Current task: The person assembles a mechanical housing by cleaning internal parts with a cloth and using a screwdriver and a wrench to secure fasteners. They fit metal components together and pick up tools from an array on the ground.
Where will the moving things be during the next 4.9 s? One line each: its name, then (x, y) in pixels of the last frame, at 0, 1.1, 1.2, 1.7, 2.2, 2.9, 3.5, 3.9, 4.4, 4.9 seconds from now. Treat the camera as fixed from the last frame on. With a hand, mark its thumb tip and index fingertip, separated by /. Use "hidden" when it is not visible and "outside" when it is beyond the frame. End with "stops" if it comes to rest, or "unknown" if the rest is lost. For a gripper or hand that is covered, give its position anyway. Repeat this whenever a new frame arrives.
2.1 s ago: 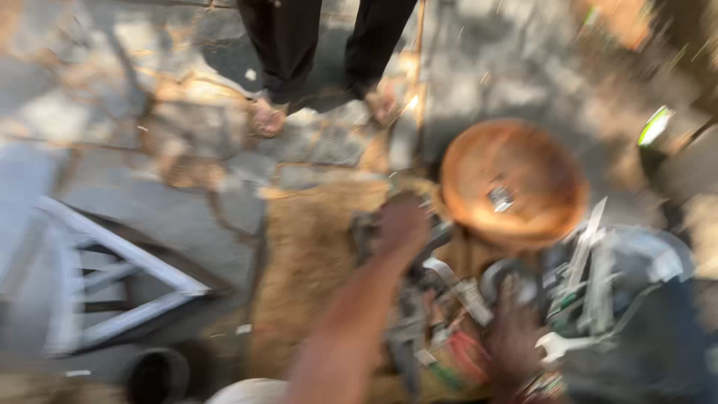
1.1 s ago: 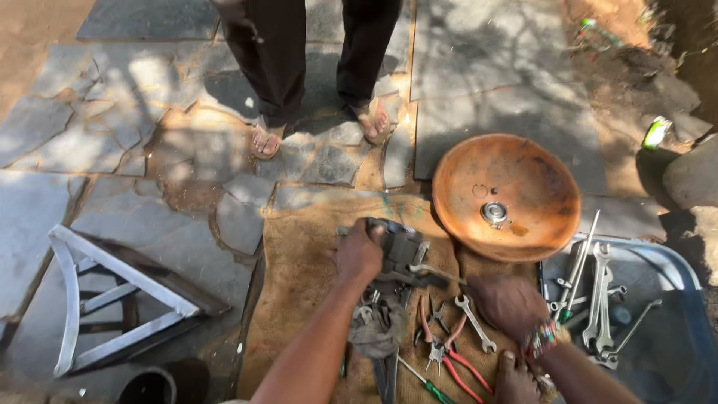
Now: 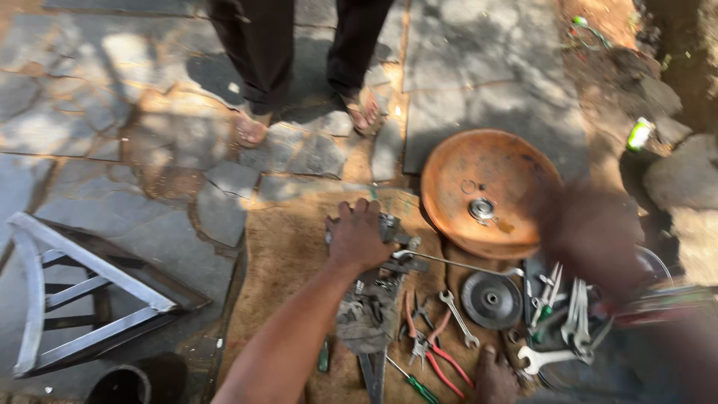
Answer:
long offset ring wrench: (458, 264) (438, 270) (431, 271) (439, 268) (437, 275) (436, 281) (438, 274) (435, 272) (439, 271) (431, 278)
right hand: (518, 257)/(522, 251) (448, 247)/(448, 237) (430, 275)/(429, 267) (440, 274)/(434, 268) (442, 281)/(430, 264) (429, 279)/(425, 271) (437, 281)/(436, 279) (434, 276)/(431, 264) (434, 276)/(430, 270) (425, 280)/(419, 265)

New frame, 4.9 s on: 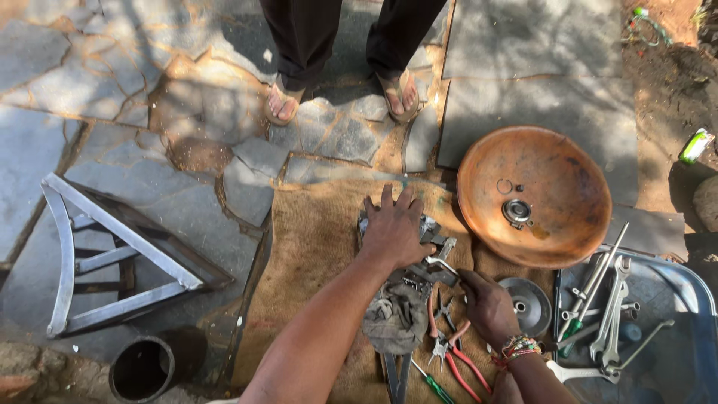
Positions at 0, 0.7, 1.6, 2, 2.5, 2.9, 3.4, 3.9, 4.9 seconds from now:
long offset ring wrench: (472, 284) (491, 282) (485, 276) (492, 286) (478, 287) (492, 279) (489, 286) (481, 280) (477, 282)
right hand: (463, 284)/(457, 267) (485, 285)/(475, 273) (485, 282)/(480, 265) (482, 283)/(471, 264) (469, 289)/(461, 269) (480, 279)/(469, 264) (482, 291)/(466, 267) (479, 286)/(471, 263) (473, 287)/(461, 264)

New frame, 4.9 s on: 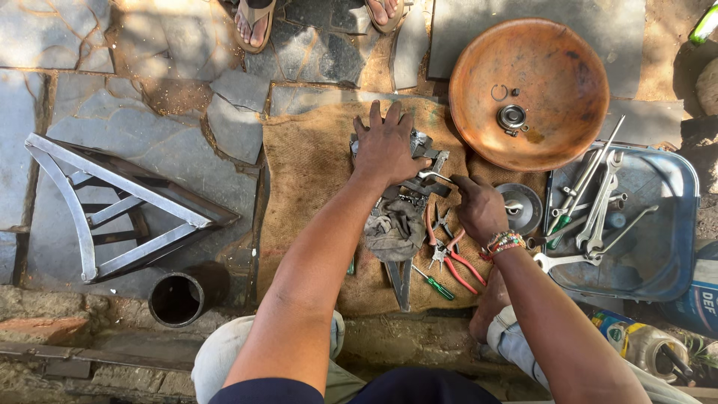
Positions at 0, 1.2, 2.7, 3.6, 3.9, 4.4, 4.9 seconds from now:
long offset ring wrench: (467, 189) (470, 192) (468, 193) (469, 194) (482, 185) stops
left hand: (427, 166)/(405, 111) (407, 213)/(405, 159) (395, 176)/(371, 128) stops
right hand: (463, 194)/(451, 173) (459, 185)/(452, 175) (457, 190)/(448, 173) (461, 188)/(447, 169) (465, 183)/(450, 166) (467, 173)/(455, 171) (459, 174)/(457, 182)

